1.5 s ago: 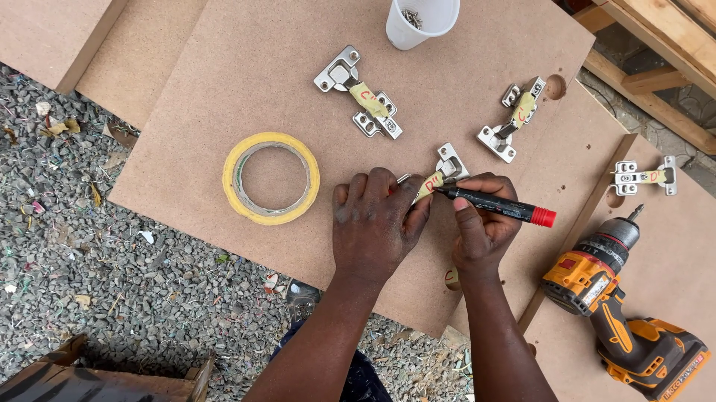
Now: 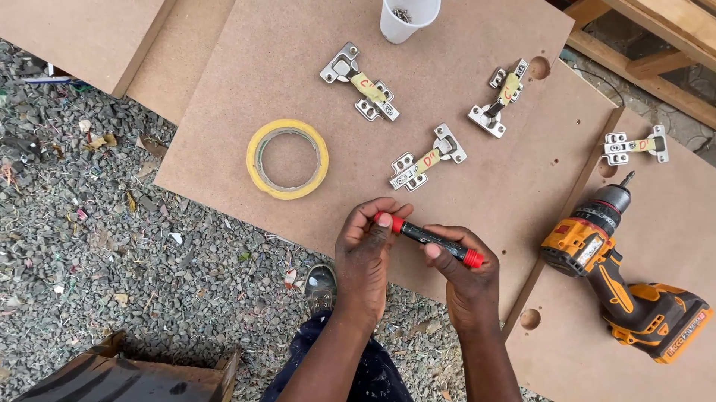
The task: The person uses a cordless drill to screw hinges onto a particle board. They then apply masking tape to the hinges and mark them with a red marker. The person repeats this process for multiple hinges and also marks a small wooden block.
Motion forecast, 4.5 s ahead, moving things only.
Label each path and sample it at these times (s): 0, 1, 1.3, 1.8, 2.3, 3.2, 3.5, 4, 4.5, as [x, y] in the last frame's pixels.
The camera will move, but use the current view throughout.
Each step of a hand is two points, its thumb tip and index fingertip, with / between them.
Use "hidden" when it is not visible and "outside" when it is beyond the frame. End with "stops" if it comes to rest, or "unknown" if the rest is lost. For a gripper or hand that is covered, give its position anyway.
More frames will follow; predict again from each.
red and black marker: [432, 240] [405, 222] stops
red marker cap: [388, 221] [381, 202] stops
yellow masking tape roll: [288, 160] [357, 209] outside outside outside outside outside outside outside
left hand: [391, 221]/[393, 204] [360, 237]/[356, 221] outside outside outside outside outside outside unknown
right hand: [432, 251]/[432, 231] [435, 264]/[458, 238] outside outside outside outside outside outside outside

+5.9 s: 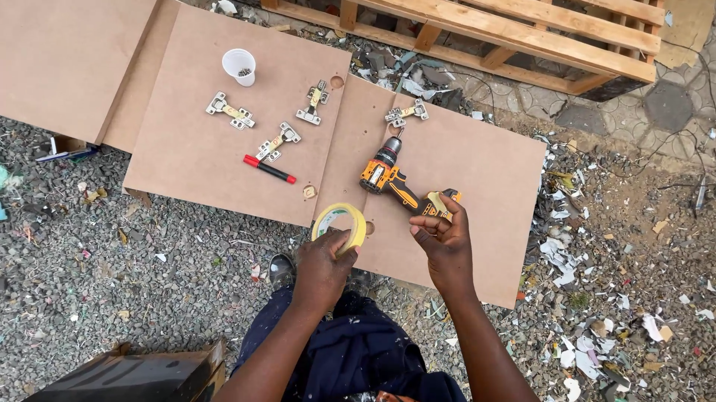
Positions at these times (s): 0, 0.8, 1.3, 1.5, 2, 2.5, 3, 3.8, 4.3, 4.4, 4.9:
yellow masking tape roll: [339, 229] [342, 165] stops
small piece of masking tape: [437, 203] [436, 152] [380, 224] [370, 227] [367, 218] stops
left hand: [355, 244]/[352, 229] [352, 182]/[353, 173] [368, 226]/[366, 220] [366, 232]/[366, 231] [346, 220]/[347, 219] stops
right hand: [412, 227]/[440, 198] [412, 182]/[444, 148] [383, 226]/[380, 223] [375, 233]/[372, 227] [370, 216]/[368, 215] [364, 218]/[365, 218] [364, 222]/[365, 222] [368, 219]/[367, 220] [364, 222]/[367, 223] [365, 223]/[367, 223] [365, 226]/[376, 223]

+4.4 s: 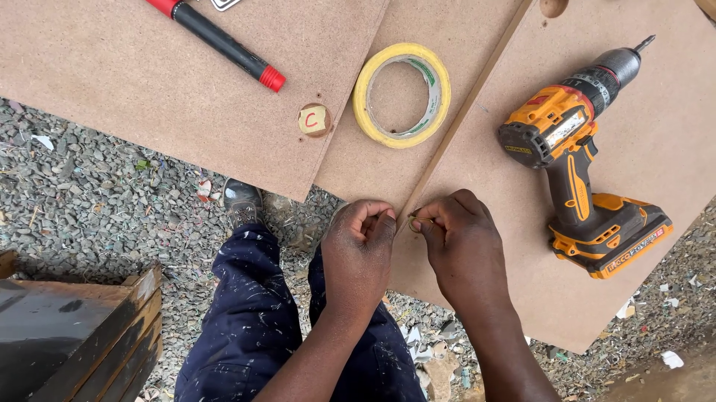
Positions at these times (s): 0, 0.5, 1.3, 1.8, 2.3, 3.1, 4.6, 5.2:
red and black marker: [214, 35] [214, 35] [214, 35] [214, 35] [214, 35] [214, 35] [431, 278] [500, 246]
red marker cap: [162, 6] [162, 6] [162, 6] [162, 6] [162, 6] [162, 6] [385, 240] hidden
small piece of masking tape: [415, 223] [419, 214] [415, 217] [414, 219] [414, 209] [413, 213] [414, 197] [414, 197]
left hand: [387, 216]/[394, 218] [386, 216]/[393, 218] [402, 226]/[388, 219] [407, 223]/[392, 222] [410, 222]/[381, 246] [411, 225]/[381, 228] [394, 237]/[399, 248] [388, 165]/[375, 192]
right hand: [418, 222]/[422, 222] [413, 223]/[438, 223] [425, 216]/[440, 217] [423, 212]/[437, 212] [426, 215]/[442, 205] [423, 205]/[437, 217] [457, 271]/[421, 261] [465, 241]/[470, 222]

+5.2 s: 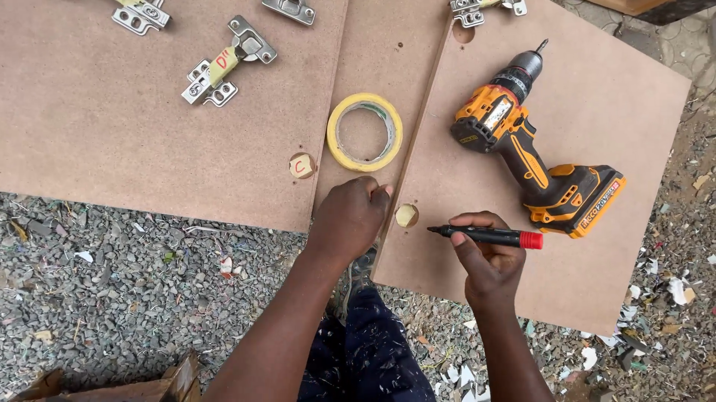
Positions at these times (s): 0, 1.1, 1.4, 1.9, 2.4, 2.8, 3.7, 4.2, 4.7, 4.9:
red and black marker: [488, 236] [448, 225] [453, 228] [452, 224] [452, 227] [455, 228] [491, 286] outside outside outside
red marker cap: hidden hidden hidden hidden hidden hidden [381, 246] [403, 398] outside outside
left hand: [382, 192]/[377, 215] [401, 191]/[389, 210] [400, 191]/[389, 210] [398, 192]/[389, 210] [397, 193]/[390, 210] [397, 193]/[391, 210] [371, 230]/[382, 237] outside outside outside
right hand: [456, 236]/[457, 221] [422, 221]/[429, 216] [425, 223]/[433, 220] [424, 221]/[431, 216] [425, 222]/[431, 217] [430, 223]/[435, 220] [481, 286]/[468, 263] outside outside outside

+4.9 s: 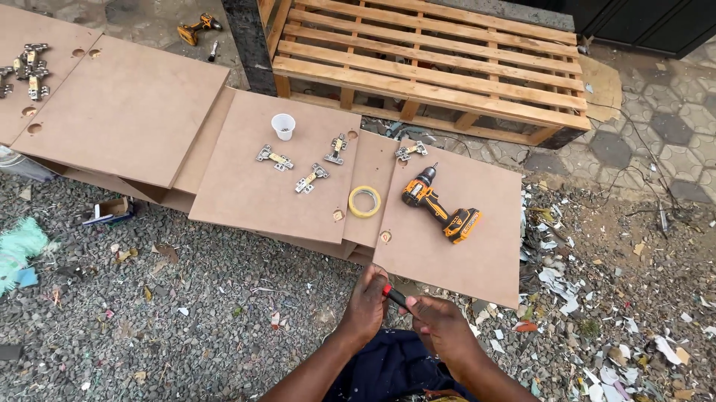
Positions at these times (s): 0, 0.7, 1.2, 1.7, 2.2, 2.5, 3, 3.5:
red and black marker: [402, 300] [395, 240] [385, 192] [385, 187] [382, 178] [382, 178] [382, 178] hidden
red marker cap: [386, 290] [382, 230] [380, 185] [381, 181] [380, 172] [380, 172] [380, 172] hidden
metal hinge labelled D'': [311, 179] [311, 179] [311, 179] [311, 179] [311, 179] [314, 162] [310, 167] [332, 144]
metal hinge labelled C: [337, 148] [337, 148] [337, 148] [337, 148] [337, 148] [337, 148] [338, 135] [346, 122]
left hand: [383, 280]/[387, 285] [387, 229]/[384, 229] [362, 204]/[360, 208] [355, 206]/[355, 210] [319, 180]/[321, 188] [305, 163]/[303, 162] [308, 166]/[302, 165] [334, 133]/[338, 134]
right hand: [413, 303]/[403, 312] [406, 258]/[405, 250] [391, 201]/[393, 202] [388, 193]/[393, 192] [352, 169]/[359, 179] [328, 152]/[332, 154] [336, 142]/[341, 146] [342, 132]/[347, 135]

